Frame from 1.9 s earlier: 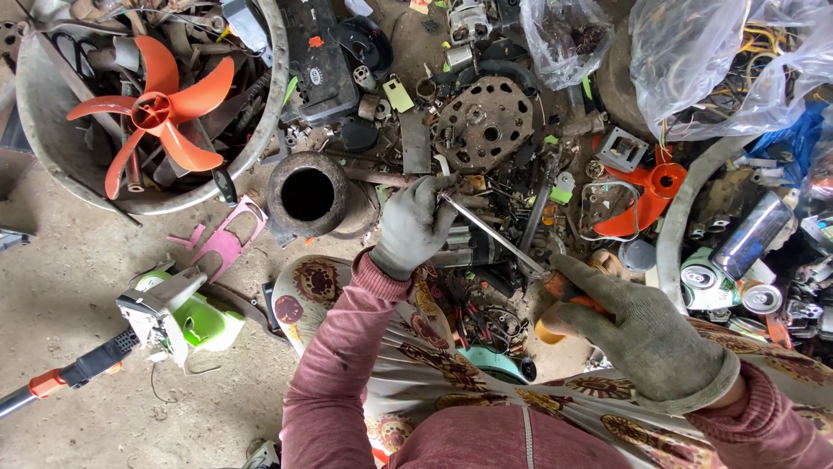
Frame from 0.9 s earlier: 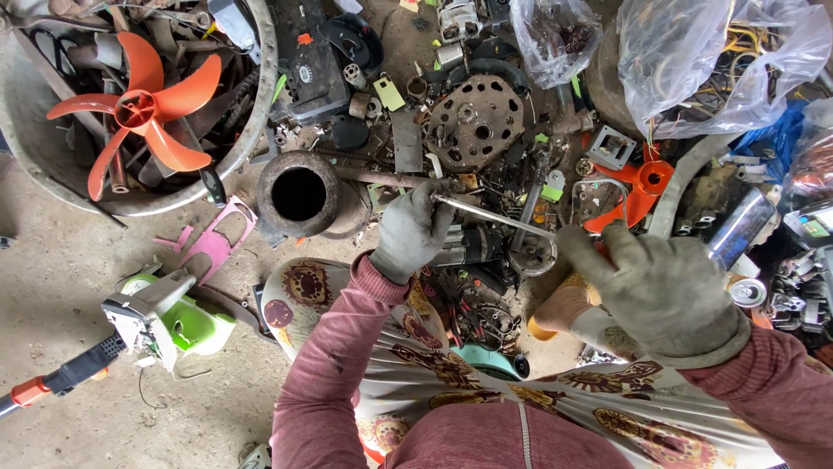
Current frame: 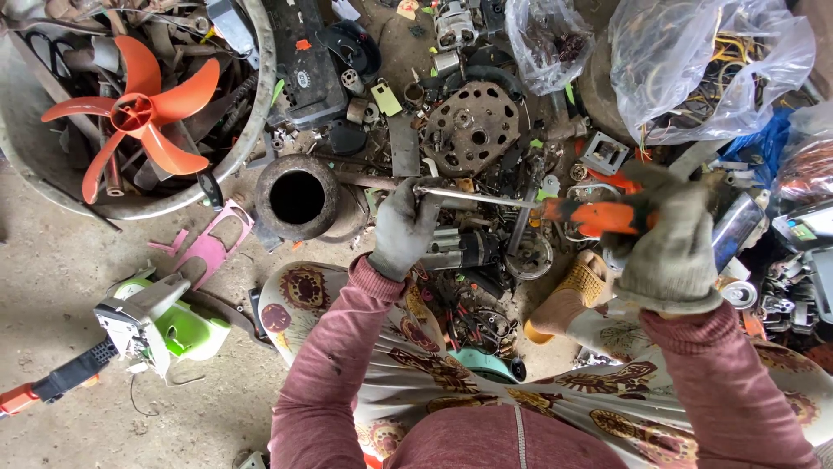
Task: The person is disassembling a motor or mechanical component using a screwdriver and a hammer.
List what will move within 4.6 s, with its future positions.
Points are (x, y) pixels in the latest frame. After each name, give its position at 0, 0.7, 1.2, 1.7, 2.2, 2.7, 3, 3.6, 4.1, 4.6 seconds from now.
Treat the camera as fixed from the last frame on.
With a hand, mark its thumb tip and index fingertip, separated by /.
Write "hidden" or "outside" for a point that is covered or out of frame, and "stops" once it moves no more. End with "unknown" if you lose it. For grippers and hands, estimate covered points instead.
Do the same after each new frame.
orange-handled screwdriver: (547, 207) (567, 232) (562, 239) (569, 245) (568, 242) (560, 242) (556, 244) (556, 244) (550, 244) (546, 254)
small metal motor part: (415, 190) (427, 212) (422, 212) (432, 219) (432, 219) (425, 216) stops
left hand: (435, 192)/(434, 182) (441, 214)/(434, 199) (439, 214)/(431, 200) (440, 220)/(429, 202) (440, 217)/(427, 200) (432, 215)/(422, 197) stops
right hand: (668, 185)/(664, 161) (671, 254)/(681, 223) (663, 269)/(644, 223) (635, 262)/(653, 245) (637, 257)/(657, 246) (621, 260)/(638, 230) (626, 270)/(636, 248) (612, 273)/(630, 250) (606, 272)/(620, 254) (607, 270)/(580, 258)

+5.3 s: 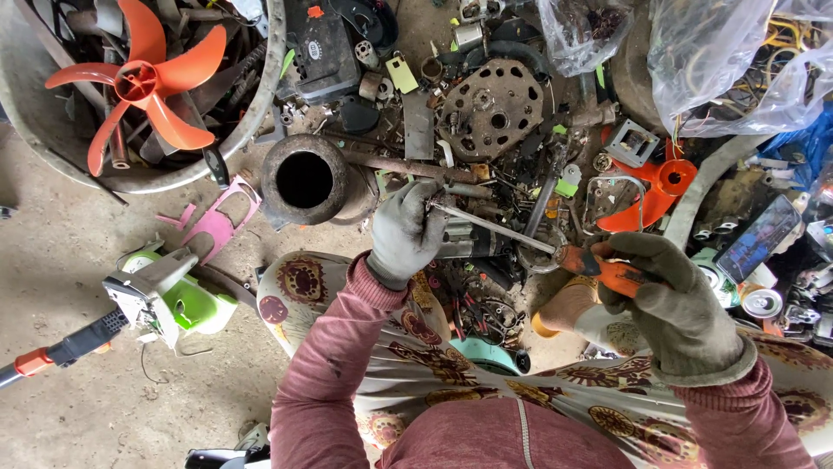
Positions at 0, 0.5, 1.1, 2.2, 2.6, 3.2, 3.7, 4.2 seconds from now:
orange-handled screwdriver: (560, 253) (568, 251) (569, 251) (634, 230) (600, 253) (597, 249) (583, 248) (555, 264)
small metal motor part: (429, 203) (441, 211) (434, 201) (424, 203) (438, 186) (438, 188) (434, 203) (436, 191)
left hand: (439, 203)/(435, 183) (454, 220)/(448, 178) (438, 211)/(434, 178) (416, 203)/(432, 179) (432, 209)/(443, 173) (438, 213)/(449, 186) (445, 216)/(437, 198) (430, 196)/(430, 182)
right hand: (650, 287)/(618, 240) (631, 284)/(621, 251) (617, 300)/(624, 264) (722, 301)/(727, 278) (681, 317)/(695, 287) (680, 313)/(692, 286) (646, 302)/(646, 262) (608, 308)/(590, 271)

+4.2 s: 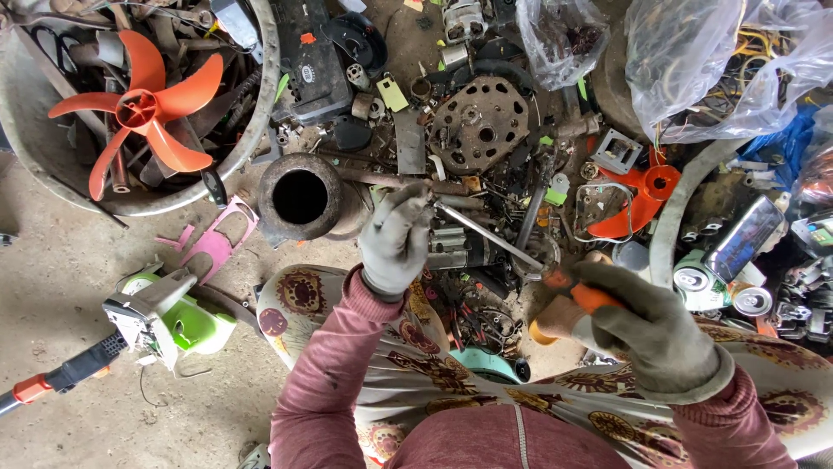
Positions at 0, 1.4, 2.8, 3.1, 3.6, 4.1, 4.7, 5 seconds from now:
orange-handled screwdriver: (547, 272) (514, 300) (505, 325) (501, 321) (539, 304) (582, 275) (575, 264) (577, 215)
small metal motor part: (427, 206) (429, 233) (440, 267) (447, 261) (464, 247) (472, 261) (470, 261) (464, 244)
left hand: (421, 211)/(421, 197) (421, 201)/(418, 224) (442, 237)/(442, 253) (439, 243)/(438, 262) (457, 246)/(471, 213) (489, 275)/(467, 221) (488, 279)/(465, 227) (470, 261)/(456, 217)
right hand: (599, 314)/(580, 278) (551, 342)/(548, 340) (534, 372)/(508, 333) (516, 366)/(497, 348) (549, 333)/(546, 316) (569, 326)/(569, 310) (560, 308)/(556, 295) (617, 221)/(609, 212)

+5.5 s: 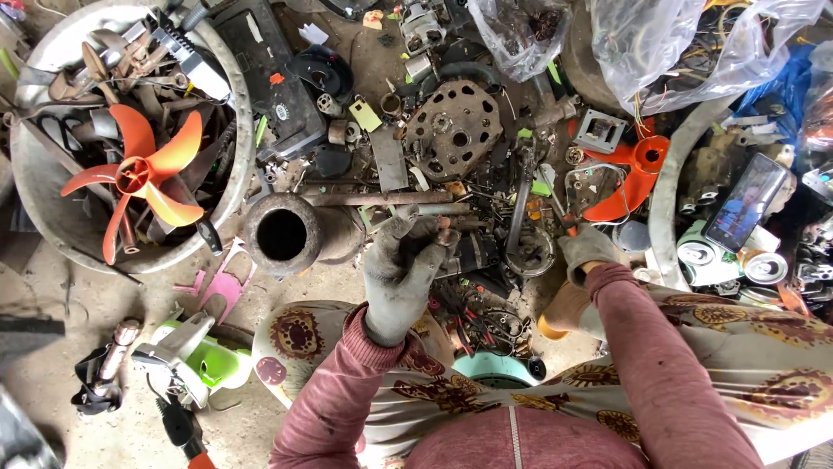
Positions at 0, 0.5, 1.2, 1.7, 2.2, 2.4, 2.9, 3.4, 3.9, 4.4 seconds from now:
small metal motor part: (429, 232) (436, 230) (447, 177) hidden hidden hidden hidden hidden hidden hidden
metal hammer: (523, 191) (523, 191) (511, 212) (526, 211) (490, 178) (487, 175) (480, 168) (487, 168) (486, 173) (502, 166)
left hand: (437, 252)/(413, 211) (430, 216)/(420, 193) (455, 186)/(448, 176) (461, 191)/(444, 165) (464, 182)/(446, 161) (459, 181)/(441, 159) (455, 177)/(435, 157) (454, 178)/(433, 161) stops
right hand: (559, 240)/(570, 233) (536, 207)/(537, 192) (496, 225)/(524, 220) (514, 214)/(522, 210) (487, 208)/(500, 197) (492, 211)/(488, 199) (485, 190)/(498, 178) (489, 199)/(502, 187) (493, 193)/(510, 183) (499, 198)/(511, 186)

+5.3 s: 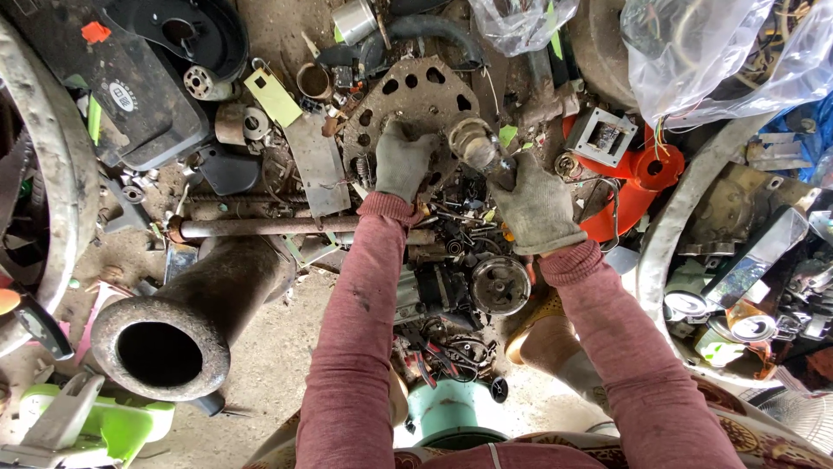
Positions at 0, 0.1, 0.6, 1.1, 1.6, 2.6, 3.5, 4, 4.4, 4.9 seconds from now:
metal hammer: (497, 165) (494, 159) (499, 143) (506, 132) (484, 141) (483, 153) (495, 152) (505, 141) (508, 146) (511, 130)
left hand: (433, 135)/(422, 123) (431, 135)/(421, 128) (430, 126)/(426, 126) (417, 125)/(411, 119) (415, 130)/(411, 116) (417, 142)/(413, 120) (419, 147)/(414, 116) (425, 137)/(417, 111) (424, 144)/(418, 115) (425, 146)/(415, 120)
right hand: (489, 179)/(513, 164) (494, 177)/(511, 160) (496, 179)/(522, 163) (484, 161)/(507, 145) (494, 180)/(502, 157) (481, 186)/(502, 169) (494, 187)/(504, 167) (479, 178)/(506, 154) (495, 183)/(509, 161) (496, 177)/(516, 156)

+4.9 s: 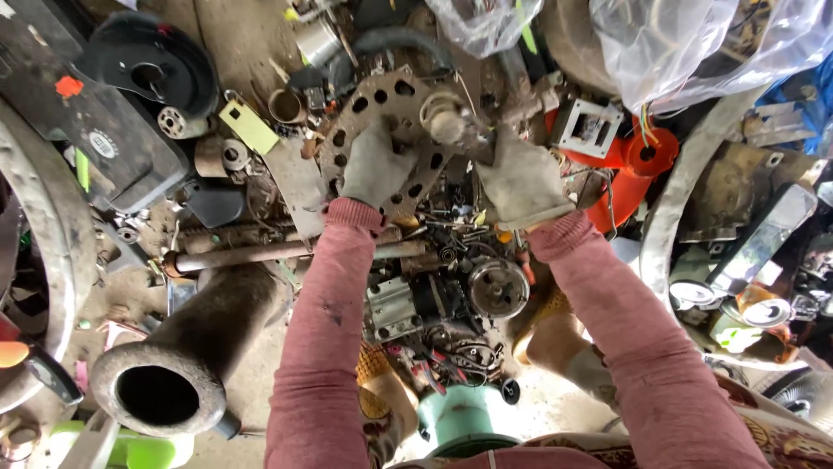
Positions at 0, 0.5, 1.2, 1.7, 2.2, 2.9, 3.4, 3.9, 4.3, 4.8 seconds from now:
orange-handled screwdriver: hidden hidden hidden hidden (537, 213) (590, 369) (592, 424) (604, 443) (603, 428) (584, 417)
small metal motor part: (400, 141) (398, 138) (440, 209) (453, 246) (498, 305) (438, 354) (461, 327) (480, 345) (483, 329) (478, 347)
metal hammer: (474, 141) (478, 157) (574, 171) (648, 233) stops
left hand: (411, 153)/(398, 127) (408, 149)/(396, 127) (446, 222)/(435, 174) (454, 234)/(446, 197) (492, 315)/(483, 242) (454, 344)/(398, 330) (460, 336)/(429, 316) (472, 359)/(436, 336) (462, 330)/(459, 331) (450, 373)/(465, 303)
right hand: (486, 176)/(504, 153) (478, 165)/(495, 134) (544, 203)/(546, 185) (519, 222)/(536, 213) (543, 197)/(523, 190) (612, 441)/(586, 345) outside/(572, 389) outside/(573, 429) outside/(586, 427) (625, 467)/(557, 412)

